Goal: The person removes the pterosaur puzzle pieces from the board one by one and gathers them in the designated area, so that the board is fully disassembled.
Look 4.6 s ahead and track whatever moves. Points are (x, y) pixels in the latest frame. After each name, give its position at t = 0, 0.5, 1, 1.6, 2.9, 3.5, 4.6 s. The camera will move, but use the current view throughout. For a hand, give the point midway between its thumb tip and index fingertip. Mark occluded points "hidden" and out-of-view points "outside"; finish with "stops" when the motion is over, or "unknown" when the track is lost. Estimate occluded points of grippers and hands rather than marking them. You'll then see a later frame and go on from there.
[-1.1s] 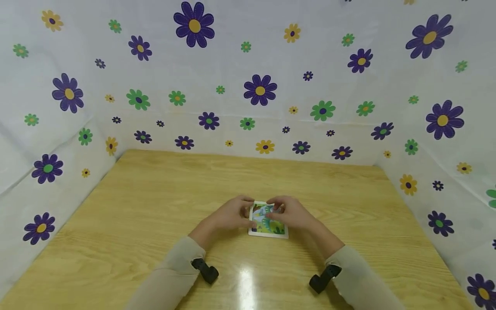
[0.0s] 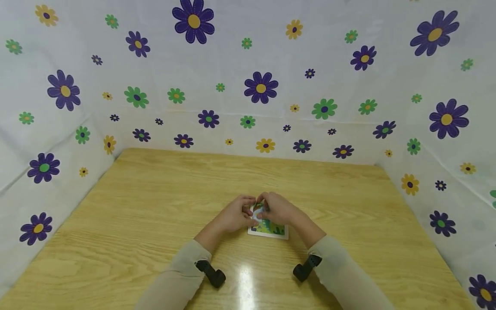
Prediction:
puzzle corner piece with brown tree: (259, 207) (260, 207) (260, 206) (266, 203) (293, 204) (291, 203) hidden
right hand: (258, 207) (258, 207) (258, 206) (264, 199) (291, 200) (289, 200) (269, 199)

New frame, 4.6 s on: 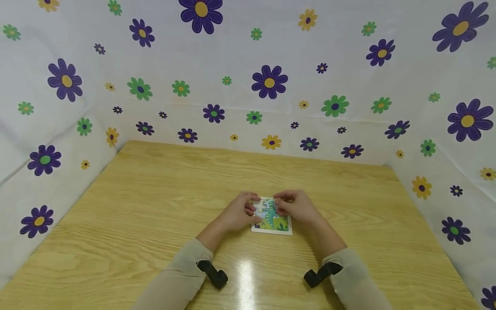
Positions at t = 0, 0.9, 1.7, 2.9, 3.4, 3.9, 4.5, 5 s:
puzzle edge piece with teal pattern on sky: (272, 202) (276, 200) (290, 201) (313, 203) (312, 206) (313, 206) hidden hidden
right hand: (275, 198) (278, 199) (293, 197) (315, 200) (314, 202) (314, 198) (295, 196) (279, 205)

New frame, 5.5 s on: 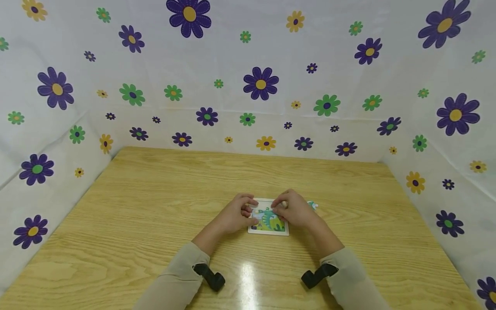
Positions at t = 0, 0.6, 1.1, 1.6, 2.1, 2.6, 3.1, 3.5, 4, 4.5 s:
pale sky puzzle corner piece with red spot: (278, 206) (281, 204) (293, 202) (308, 200) (325, 202) stops
right hand: (273, 208) (277, 203) (295, 198) (310, 196) (323, 199) (325, 202) (325, 203) (319, 196) (303, 197) (282, 204)

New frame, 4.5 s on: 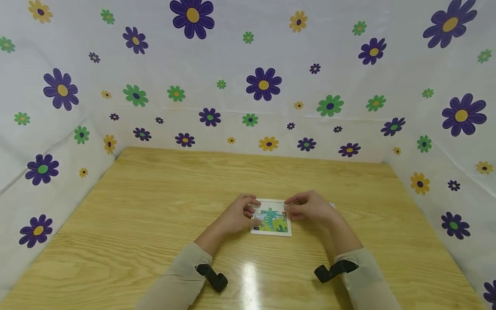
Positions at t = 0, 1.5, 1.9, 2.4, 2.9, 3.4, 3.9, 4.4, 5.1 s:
light blue puzzle edge piece: (260, 214) (260, 214) (260, 213) (260, 213) (265, 213) (283, 212) (296, 216) (295, 217) hidden
right hand: (285, 205) (264, 210) (264, 210) (263, 209) (268, 207) (285, 209) (297, 212) (298, 213) (289, 209)

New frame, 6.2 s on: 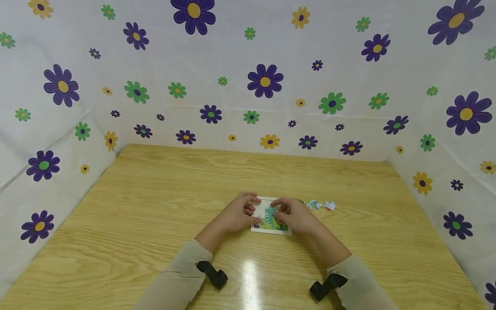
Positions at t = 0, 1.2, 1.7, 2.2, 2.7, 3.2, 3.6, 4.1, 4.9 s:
teal pterosaur body puzzle piece: (271, 213) (274, 211) (277, 208) (298, 207) (312, 213) (312, 217) (313, 218) hidden hidden
right hand: (273, 208) (275, 208) (281, 202) (300, 202) (314, 209) (313, 214) (314, 212) (295, 208) (286, 211)

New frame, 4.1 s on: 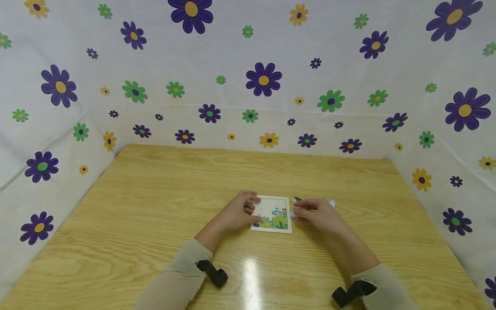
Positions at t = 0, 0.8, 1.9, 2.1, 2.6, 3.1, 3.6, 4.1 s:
green and blue puzzle edge piece: (281, 213) (282, 213) (307, 210) (316, 211) (332, 214) (332, 216) hidden hidden
right hand: (294, 206) (286, 209) (310, 205) (317, 207) (332, 211) (332, 214) (322, 212) (305, 209)

